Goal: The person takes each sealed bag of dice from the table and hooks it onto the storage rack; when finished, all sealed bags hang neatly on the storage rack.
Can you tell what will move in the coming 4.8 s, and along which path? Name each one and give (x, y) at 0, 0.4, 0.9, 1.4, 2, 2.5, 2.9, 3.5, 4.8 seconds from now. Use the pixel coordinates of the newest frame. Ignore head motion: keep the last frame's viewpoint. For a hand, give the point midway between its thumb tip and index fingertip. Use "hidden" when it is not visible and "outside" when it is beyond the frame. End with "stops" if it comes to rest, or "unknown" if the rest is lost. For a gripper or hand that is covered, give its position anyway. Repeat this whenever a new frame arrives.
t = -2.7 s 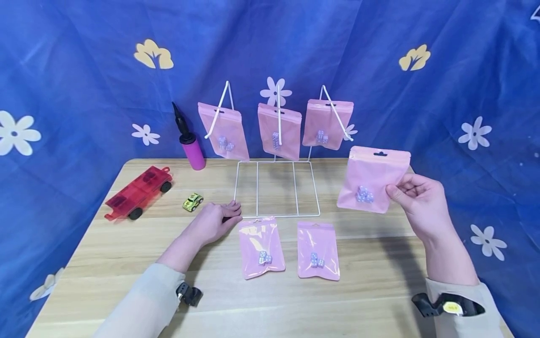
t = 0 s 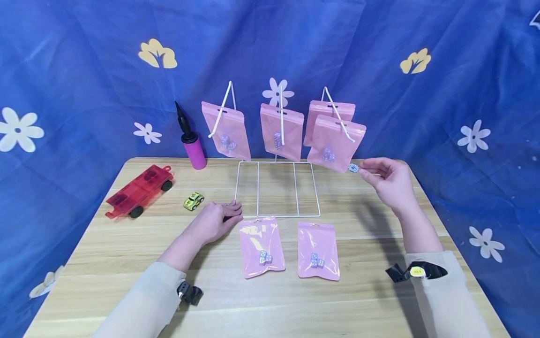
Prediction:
pink sealed bag of dice: (318, 251) (318, 251) (318, 251) (318, 251) (319, 251) (318, 246) (316, 236) (321, 204) (284, 172)
right hand: (347, 167) (341, 197) (330, 227) (324, 245) (319, 249) (318, 248) (317, 240) (323, 210) (290, 178)

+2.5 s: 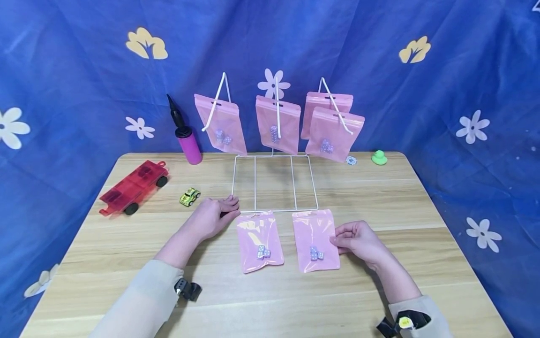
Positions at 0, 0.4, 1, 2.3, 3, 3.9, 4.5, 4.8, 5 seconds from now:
pink sealed bag of dice: (316, 240) (314, 230) (319, 198) (280, 167) (278, 159) (278, 147) (278, 145) stops
right hand: (317, 242) (315, 234) (321, 204) (288, 172) (283, 165) (281, 152) (283, 155) (286, 165) (284, 183)

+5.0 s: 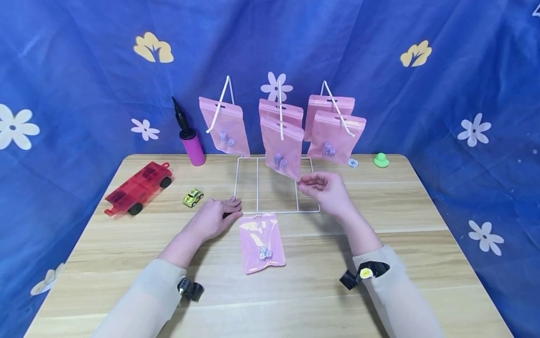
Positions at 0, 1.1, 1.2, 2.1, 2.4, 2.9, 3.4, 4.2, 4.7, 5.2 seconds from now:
pink sealed bag of dice: (262, 243) (262, 243) (261, 244) (264, 235) (274, 220) (277, 202) (271, 190) (236, 170) (213, 163) (216, 160)
right hand: (286, 185) (265, 237) (264, 238) (265, 233) (274, 222) (281, 208) (275, 196) (246, 177) (222, 170) (222, 167)

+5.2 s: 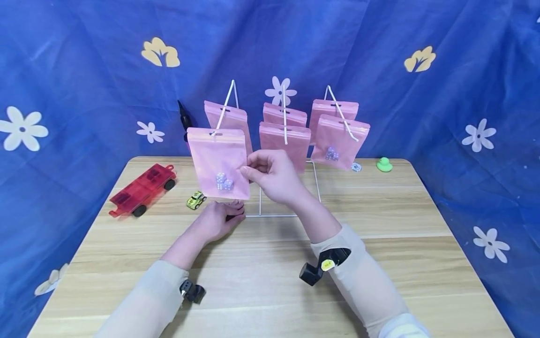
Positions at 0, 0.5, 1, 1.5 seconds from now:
pink sealed bag of dice: (220, 163) (224, 157) (225, 151) (223, 144)
right hand: (226, 170) (229, 163) (230, 157) (238, 160)

